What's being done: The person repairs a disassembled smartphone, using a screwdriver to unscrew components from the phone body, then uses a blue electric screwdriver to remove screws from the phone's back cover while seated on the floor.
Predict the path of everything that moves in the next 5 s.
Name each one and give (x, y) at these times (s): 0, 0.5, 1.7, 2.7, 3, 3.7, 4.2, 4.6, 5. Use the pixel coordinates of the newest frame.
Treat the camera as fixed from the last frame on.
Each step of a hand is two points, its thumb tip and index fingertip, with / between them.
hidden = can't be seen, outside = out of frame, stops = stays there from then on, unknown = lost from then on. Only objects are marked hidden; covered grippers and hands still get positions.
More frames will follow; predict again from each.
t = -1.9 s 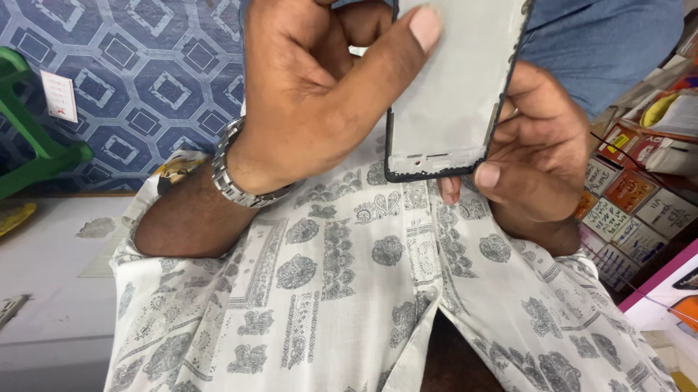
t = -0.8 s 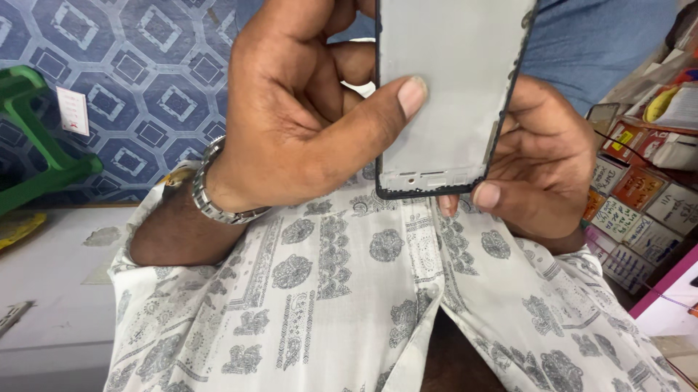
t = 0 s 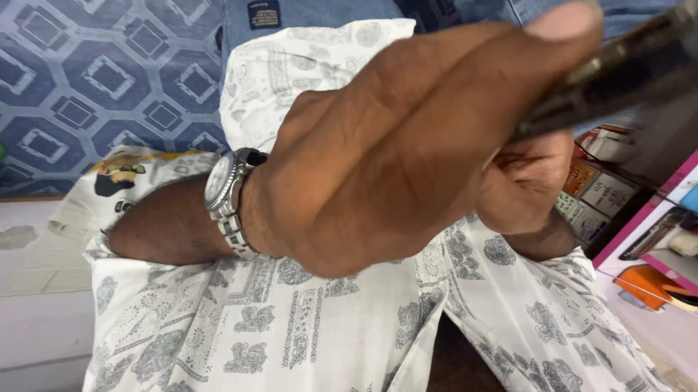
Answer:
disassembled smartphone: (611, 76) (624, 221) (533, 82) (345, 10) (348, 45) (344, 55) (346, 53) (348, 40) outside
left hand: (521, 109)/(523, 20) (611, 175)/(582, 152) (501, 112)/(538, 11) (419, 13)/outside (417, 52)/outside (419, 75)/outside (424, 69)/outside (417, 68)/outside (429, 8)/outside
right hand: (467, 158)/(496, 105) (489, 97)/(460, 113) (455, 144)/(481, 94) (404, 138)/(444, 112) (408, 163)/(449, 158) (411, 175)/(450, 154) (415, 172)/(448, 155) (416, 124)/(428, 122) (483, 115)/(482, 80)

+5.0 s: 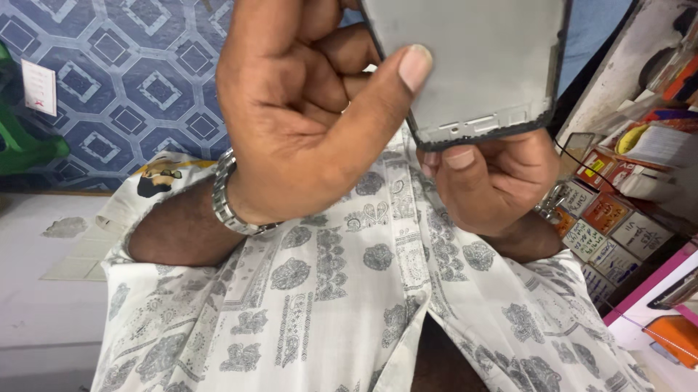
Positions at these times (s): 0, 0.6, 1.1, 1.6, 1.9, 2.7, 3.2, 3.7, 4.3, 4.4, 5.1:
disassembled smartphone: (478, 49) (478, 56) (439, 81) (307, 96) (308, 96) (292, 41) (194, 71) (110, 74) (140, 61) (143, 59) (161, 67)
left hand: (399, 65)/outside (403, 67)/outside (421, 121)/outside (390, 146)/(420, 57) (397, 146)/(419, 31) (272, 30)/outside (62, 23)/outside outside outside outside outside
right hand: (467, 154)/(468, 120) (467, 158)/(470, 117) (427, 202)/(461, 148) (408, 173)/(424, 184) (409, 171)/(423, 186) outside outside unknown

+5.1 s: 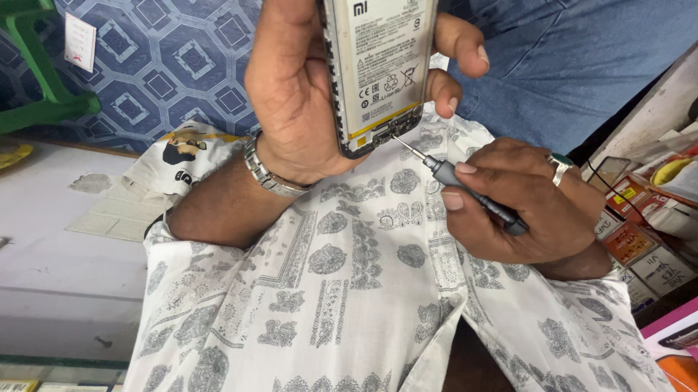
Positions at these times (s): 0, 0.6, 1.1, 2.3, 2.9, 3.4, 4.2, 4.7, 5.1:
disassembled smartphone: (380, 57) (389, 66) (407, 66) (409, 61) (411, 61) (413, 63) (418, 64) (422, 65) (436, 70)
gray precision screwdriver: (460, 184) (456, 178) (464, 166) (475, 171) (478, 178) (484, 179) (498, 178) (497, 176) (518, 171)
left hand: outside outside outside outside outside outside outside (353, 3)/(483, 2) (375, 21)/(451, 10)
right hand: (447, 190)/(468, 170) (457, 170)/(468, 159) (437, 173)/(476, 158) (451, 171)/(470, 155) (450, 187)/(478, 151) (453, 188)/(478, 161) (472, 183)/(502, 154) (475, 178)/(504, 154) (507, 166)/(531, 149)

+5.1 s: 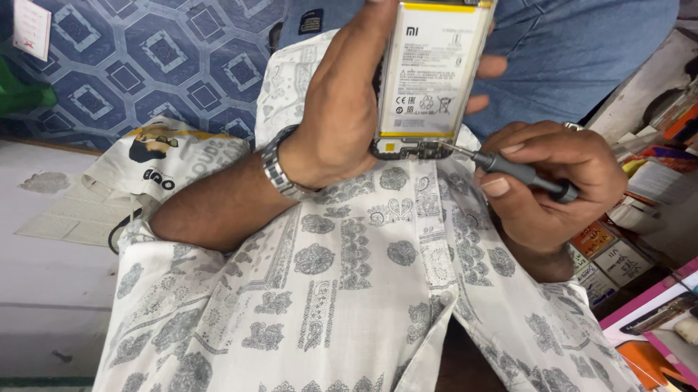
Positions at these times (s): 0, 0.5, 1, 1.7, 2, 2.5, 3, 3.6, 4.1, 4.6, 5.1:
disassembled smartphone: (432, 63) (476, 64) (479, 58) (474, 55) (443, 53) (416, 47) (424, 51) (430, 51) (432, 52) stops
gray precision screwdriver: (508, 168) (567, 140) (560, 138) (553, 134) (534, 168) (473, 177) (469, 168) (468, 159) (475, 155) stops
left hand: (374, 8)/(448, 3) (479, 102)/(496, 83) (485, 98)/(493, 99) (481, 95)/(498, 71) (395, 21)/outside outside/(439, 11) (365, 2)/(443, 9) (388, 16)/(454, 14) (392, 23)/(456, 16) (389, 20)/(458, 15) (390, 16)/(460, 16)
right hand: (498, 162)/(521, 146) (554, 141)/(584, 122) (549, 134)/(581, 118) (540, 137)/(573, 122) (523, 167)/(554, 145) (460, 179)/(487, 167) (460, 173)/(483, 160) (462, 156)/(480, 145) (460, 156)/(486, 142) (464, 151)/(492, 144) (466, 155)/(491, 149)

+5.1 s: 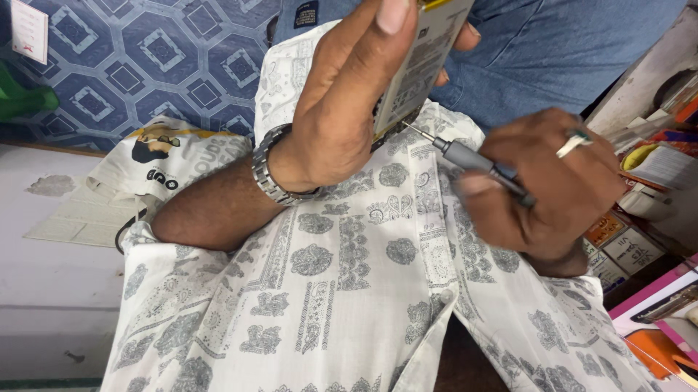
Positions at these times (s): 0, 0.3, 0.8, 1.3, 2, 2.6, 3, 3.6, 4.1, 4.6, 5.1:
disassembled smartphone: (424, 60) (422, 58) (423, 60) (429, 58) (422, 61) (388, 44) (424, 57) (440, 67) (442, 63) (452, 57) (546, 40)
gray precision screwdriver: (469, 160) (468, 161) (464, 161) (469, 162) (469, 162) (601, 165) (485, 210) (486, 212) (468, 221) (480, 184) (591, 143)
left hand: (375, 27)/(450, 20) (378, 26)/(449, 20) (374, 29)/(449, 23) (382, 35)/(452, 23) (374, 29)/(450, 25) (372, 39)/(434, 32) (412, 66)/(456, 57) (444, 80)/(471, 70) (454, 79)/(471, 76) (448, 48)/(462, 51) outside/(438, 14)
right hand: (460, 158)/(485, 152) (461, 158)/(488, 155) (455, 161)/(483, 157) (460, 163)/(486, 155) (454, 162)/(482, 149) (555, 186)/(568, 159) (452, 152)/(470, 145) (445, 150)/(458, 142) (437, 155)/(445, 151) (446, 137)/(481, 107) (541, 126)/(523, 104)

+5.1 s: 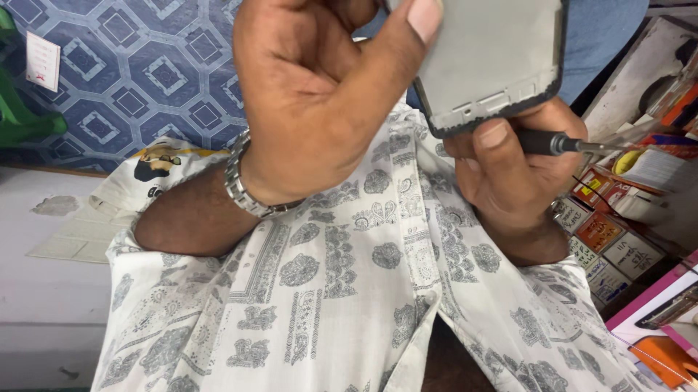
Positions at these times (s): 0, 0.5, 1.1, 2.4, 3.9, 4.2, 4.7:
disassembled smartphone: (489, 49) (500, 63) (534, 59) (539, 50) (330, 38) (347, 41) (377, 43)
gray precision screwdriver: (545, 143) (546, 161) (550, 144) (553, 141) (457, 164) (460, 163) (457, 155)
left hand: (423, 12)/(385, 28) (434, 40)/outside (443, 119)/outside (432, 131)/(413, 5) (382, 74)/(397, 85) (404, 84)/(417, 65) (424, 89)/(434, 24)
right hand: (498, 128)/(483, 110) (494, 154)/(487, 124) (487, 143)/(499, 104) (497, 130)/(494, 113) (460, 165)/(478, 149) (464, 165)/(481, 147) (428, 157)/(446, 145)

